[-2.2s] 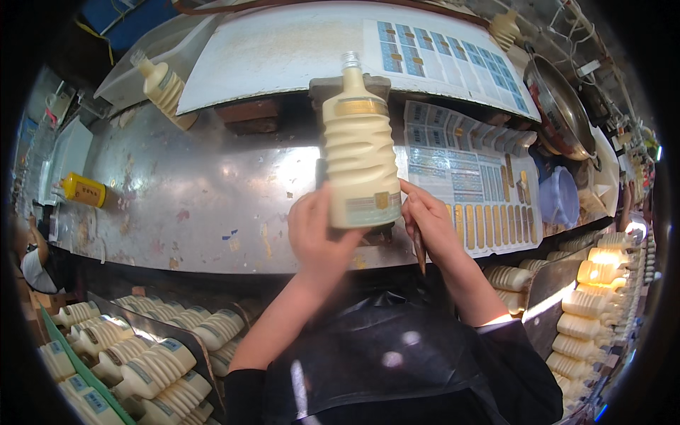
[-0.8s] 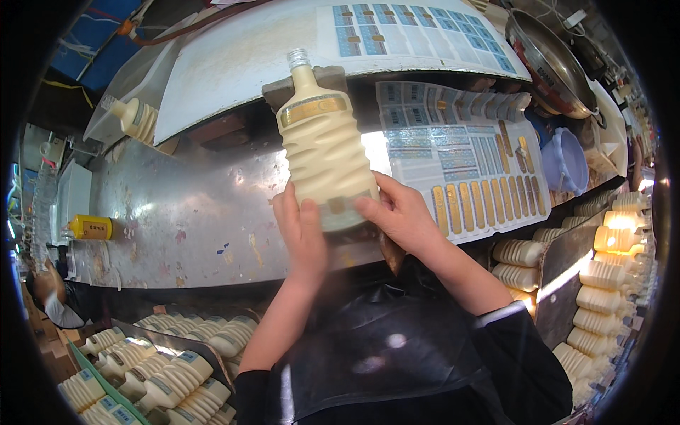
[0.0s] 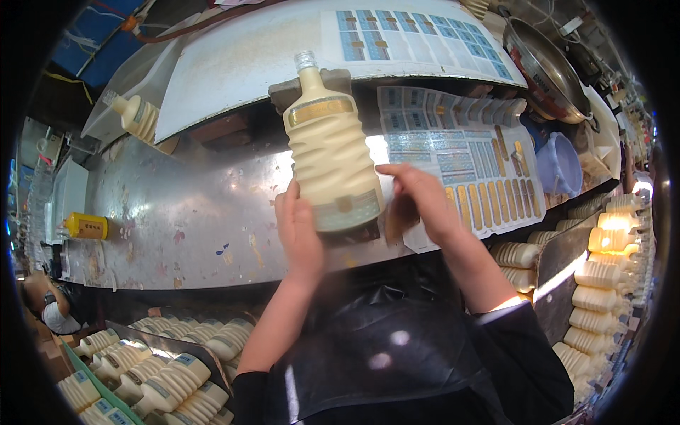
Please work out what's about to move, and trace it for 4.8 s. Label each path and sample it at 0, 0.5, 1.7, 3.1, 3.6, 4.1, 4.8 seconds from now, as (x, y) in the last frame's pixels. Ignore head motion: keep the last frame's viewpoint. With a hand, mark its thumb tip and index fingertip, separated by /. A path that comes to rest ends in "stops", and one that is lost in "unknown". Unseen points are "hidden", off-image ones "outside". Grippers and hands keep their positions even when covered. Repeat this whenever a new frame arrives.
brown flat scraper card: (401, 218) (380, 204) hidden (356, 224) (374, 219) (390, 201) (369, 218)
left hand: (305, 200)/(295, 174) (315, 201)/(297, 176) (345, 217)/(316, 179) (328, 208)/(288, 178) (289, 204)/(289, 180) (306, 208)/(289, 182) (323, 218)/(296, 184)
right hand: (398, 177)/(380, 175) (381, 197)/(391, 174) (372, 246)/(358, 230) (366, 217)/(367, 195) (386, 205)/(386, 188) (396, 193)/(395, 177) (376, 230)/(378, 225)

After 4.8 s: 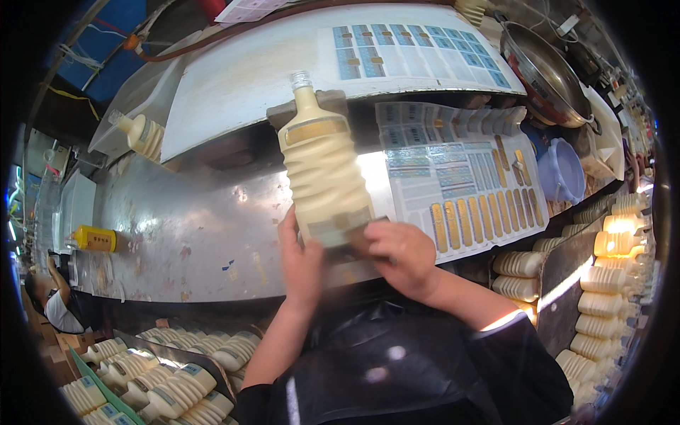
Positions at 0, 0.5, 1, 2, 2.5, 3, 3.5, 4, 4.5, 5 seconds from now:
brown flat scraper card: (367, 236) (335, 227) (362, 215) (386, 221) (385, 204) (370, 169) (354, 136) (394, 151) (432, 207) (382, 202)
left hand: (323, 236)/(297, 203) (333, 238)/(305, 205) (330, 235)/(292, 199) (304, 219)/(294, 198) (309, 223)/(296, 202) (271, 220)/(304, 196) (322, 238)/(302, 211) (339, 245)/(304, 206) (340, 236)/(310, 198) (270, 131)/(287, 122)
right hand: (374, 247)/(374, 243) (346, 258)/(337, 245) (366, 215)/(370, 199) (389, 209)/(392, 193) (388, 205)/(393, 189) (307, 225)/(299, 215) (365, 126)/(363, 108) (397, 133)/(388, 124) (417, 155)/(396, 172) (355, 152)/(344, 162)

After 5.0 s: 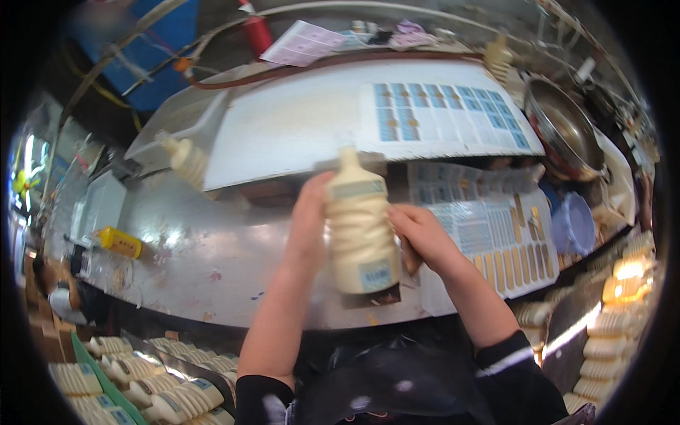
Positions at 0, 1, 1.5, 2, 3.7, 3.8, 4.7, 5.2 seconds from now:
cream ribbed bottle with gold and blue labels: (360, 225) (167, 192) (156, 177) hidden (170, 173) stops
cream ribbed bottle: hidden hidden hidden (606, 354) (366, 223) (366, 224) (349, 229) (350, 230)
brown flat scraper card: (409, 255) (474, 282) hidden hidden (438, 272) (455, 261) hidden hidden
left hand: (317, 181)/(332, 173) (150, 167)/(141, 178) (145, 159)/(136, 160) unknown
right hand: (390, 209)/(379, 216) (458, 249)/(448, 249) (506, 272)/(498, 269) unknown

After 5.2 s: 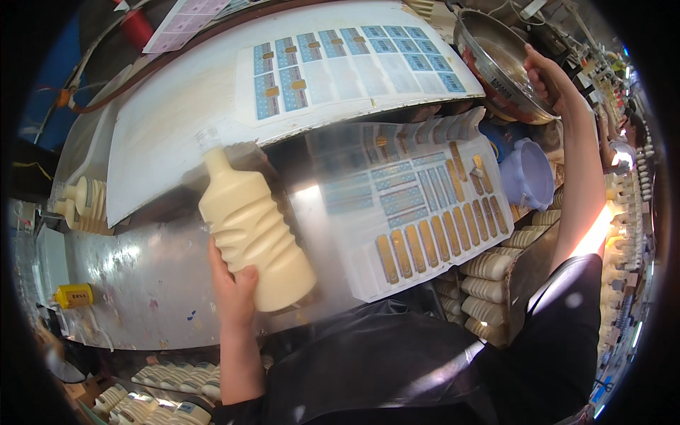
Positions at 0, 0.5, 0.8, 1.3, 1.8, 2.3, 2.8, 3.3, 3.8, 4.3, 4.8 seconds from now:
cream ribbed bottle: (251, 231) (261, 220) (268, 217) (251, 226) (253, 231) (253, 231) (253, 231) (253, 231) (264, 227) stops
brown flat scraper card: hidden (456, 212) (417, 233) (386, 262) hidden hidden hidden hidden hidden hidden (309, 242)
blue patterned label strip: hidden hidden hidden hidden (351, 245) (360, 259) (339, 293) (233, 206) (243, 200) stops
left hand: (251, 263)/(221, 228) (266, 253)/(231, 212) (270, 251)/(232, 214) (267, 271)/(216, 240) (355, 302)/(363, 295) (354, 305)/(361, 300) (340, 286)/(359, 282) (212, 210)/(212, 216) (216, 201)/(218, 190) (219, 205)/(218, 189) (214, 210)/(213, 194)
right hand: (525, 52)/(528, 68) (402, 184)/(397, 179) (377, 203)/(373, 191) (377, 224)/(377, 199) (380, 272)/(370, 251) (377, 297)/(373, 271) (382, 308)/(355, 307) (277, 194)/(246, 195) (294, 185)/(263, 182) (297, 178)/(261, 179) (263, 191)/(268, 176)

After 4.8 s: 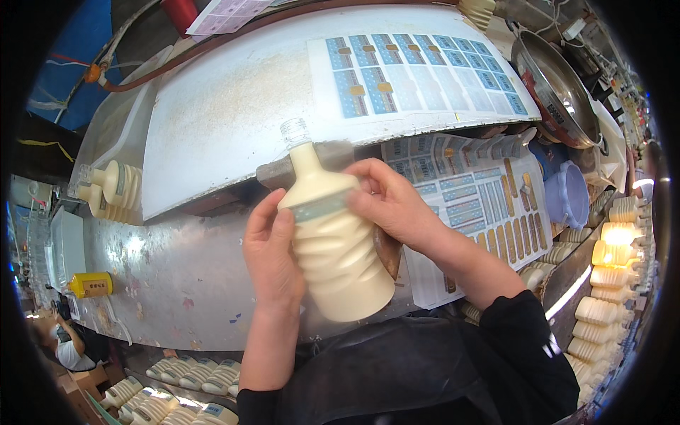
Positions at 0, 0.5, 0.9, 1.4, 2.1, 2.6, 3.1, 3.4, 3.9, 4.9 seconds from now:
cream ribbed bottle: (333, 236) (336, 235) (340, 232) (341, 231) (353, 230) (331, 237) stops
brown flat scraper card: (388, 251) (392, 251) (394, 250) (393, 248) (422, 252) (392, 275) (396, 250) (391, 251) (398, 245) (402, 254)
blue patterned label strip: (322, 206) (323, 207) (327, 206) (328, 206) (344, 200) (316, 210) (320, 208) stops
left hand: (285, 210)/(281, 192) (283, 211)/(284, 192) (290, 209)/(289, 191) (291, 211)/(290, 192) (331, 238)/(296, 200) (300, 239)/(290, 197) (273, 214)/(278, 199) (286, 213)/(279, 198) (281, 215)/(276, 196) (345, 250)/(284, 206)
right hand: (346, 195)/(344, 179) (349, 190)/(345, 178) (350, 192)/(349, 177) (351, 189)/(351, 175) (376, 192)/(357, 182) (360, 210)/(346, 180) (352, 188)/(345, 173) (346, 190)/(346, 177) (355, 182)/(346, 174) (366, 200)/(343, 182)

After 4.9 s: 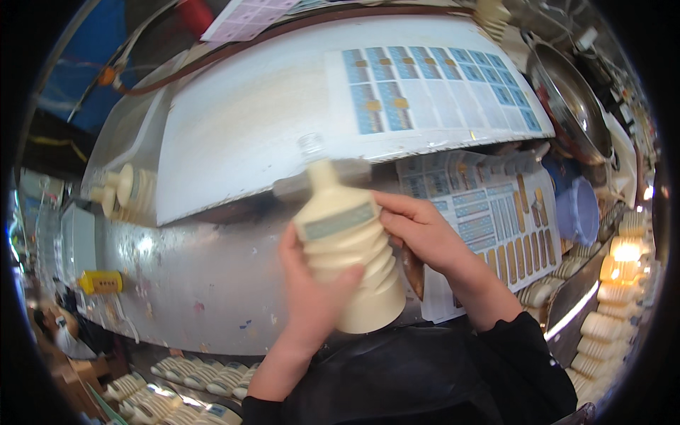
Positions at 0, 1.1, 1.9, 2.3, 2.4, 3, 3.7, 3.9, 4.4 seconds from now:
brown flat scraper card: (413, 270) (404, 263) (403, 267) (412, 238) (414, 195) (376, 171) (319, 176) (304, 169) (356, 174)
left hand: (358, 264)/(299, 218) (305, 224)/(299, 206) (305, 227)/(296, 207) (300, 222)/(300, 203) (287, 221)/(298, 201) (316, 226)/(304, 202) (370, 250)/(313, 207) (372, 250)/(315, 205) (337, 217)/(318, 200)
right hand: (381, 216)/(359, 197) (368, 200)/(364, 193) (364, 203)/(361, 194) (403, 171)/(382, 181) (416, 154)/(392, 159) (380, 166)/(385, 135) (337, 181)/(323, 142) (322, 193)/(312, 150) (366, 170)/(359, 134)

